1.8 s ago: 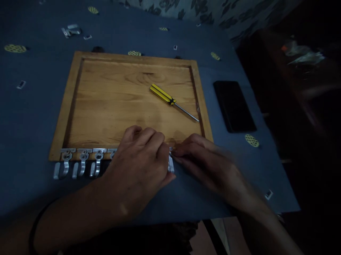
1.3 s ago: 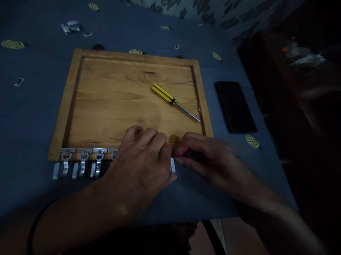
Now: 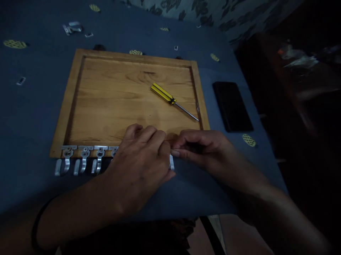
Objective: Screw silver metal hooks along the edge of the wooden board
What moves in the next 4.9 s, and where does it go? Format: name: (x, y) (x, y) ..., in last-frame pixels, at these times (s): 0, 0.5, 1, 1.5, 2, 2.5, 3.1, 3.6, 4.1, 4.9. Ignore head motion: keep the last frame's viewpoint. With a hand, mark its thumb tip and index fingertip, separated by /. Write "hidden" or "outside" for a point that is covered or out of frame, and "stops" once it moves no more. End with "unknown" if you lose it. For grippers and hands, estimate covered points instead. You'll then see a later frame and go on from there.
left hand: (173, 166)/(163, 155) (172, 163)/(163, 154) (173, 165)/(162, 155) (171, 166)/(163, 154) (172, 165)/(162, 154) (173, 168)/(164, 153) (179, 145)/(173, 151) (171, 143)/(170, 150) (173, 144)/(173, 151) (170, 145)/(167, 146)
right hand: (166, 152)/(174, 156) (162, 151)/(174, 157) (161, 154)/(177, 155) (163, 154)/(177, 154) (185, 165)/(174, 156) (179, 164)/(173, 159) (180, 162)/(171, 158) (183, 162)/(173, 158) (185, 162)/(174, 159) (189, 163)/(175, 158)

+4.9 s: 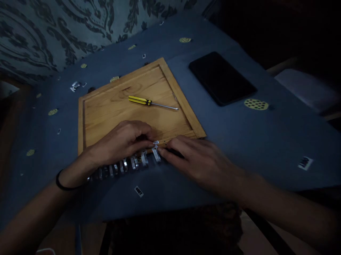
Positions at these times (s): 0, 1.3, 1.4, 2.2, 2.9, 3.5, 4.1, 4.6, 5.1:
left hand: (154, 142)/(152, 144) (157, 142)/(147, 150) (157, 143)/(147, 150) (159, 143)/(148, 150) (162, 144)/(145, 147) (164, 165)/(152, 143) (158, 160)/(153, 145) (158, 162)/(154, 147) (158, 161)/(153, 149)

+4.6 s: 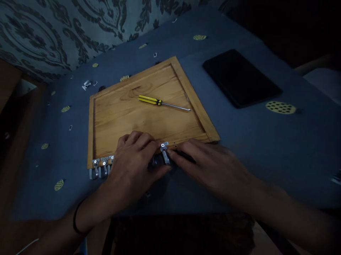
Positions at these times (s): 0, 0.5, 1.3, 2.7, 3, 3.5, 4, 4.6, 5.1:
left hand: (166, 163)/(163, 148) (166, 163)/(162, 150) (163, 167)/(154, 143) (169, 163)/(163, 149) (168, 163)/(163, 149) (171, 165)/(161, 152) stops
right hand: (182, 157)/(170, 152) (179, 158)/(167, 150) (178, 158)/(167, 154) (178, 158)/(167, 153) (181, 159)/(165, 153) (171, 156)/(154, 150) (165, 153)/(159, 155) (164, 151)/(162, 153) (168, 154)/(161, 151)

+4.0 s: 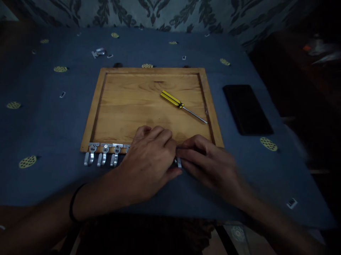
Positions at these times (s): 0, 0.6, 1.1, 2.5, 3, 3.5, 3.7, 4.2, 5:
yellow and black screwdriver: (182, 106) (182, 106) (182, 106) (182, 106) (181, 106) (207, 92) (266, 86) (252, 129) (231, 135)
left hand: (178, 168)/(171, 154) (178, 167)/(173, 152) (178, 168)/(173, 154) (177, 168)/(172, 152) (176, 167)/(172, 152) (176, 166)/(176, 149) stops
right hand: (181, 156)/(173, 156) (180, 154)/(176, 155) (182, 157)/(177, 153) (205, 123)/(199, 115) (188, 115)/(184, 107) (207, 102)/(199, 88) (233, 101)/(255, 79) (240, 125)/(240, 115) (216, 136)/(214, 126)

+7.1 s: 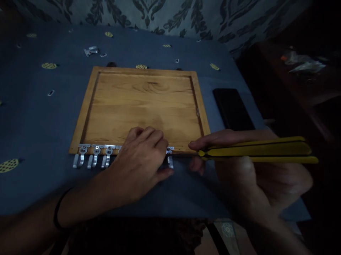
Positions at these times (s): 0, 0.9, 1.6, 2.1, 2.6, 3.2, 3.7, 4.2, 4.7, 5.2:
yellow and black screwdriver: hidden hidden (214, 151) (213, 151) (234, 149) (217, 149) (214, 151) (214, 146) (214, 143) (211, 145)

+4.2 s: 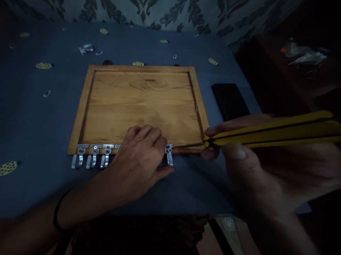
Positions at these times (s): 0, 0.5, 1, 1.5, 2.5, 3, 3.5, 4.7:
yellow and black screwdriver: (213, 142) (214, 139) (210, 141) (207, 140) (212, 139) (208, 140) (203, 137) hidden

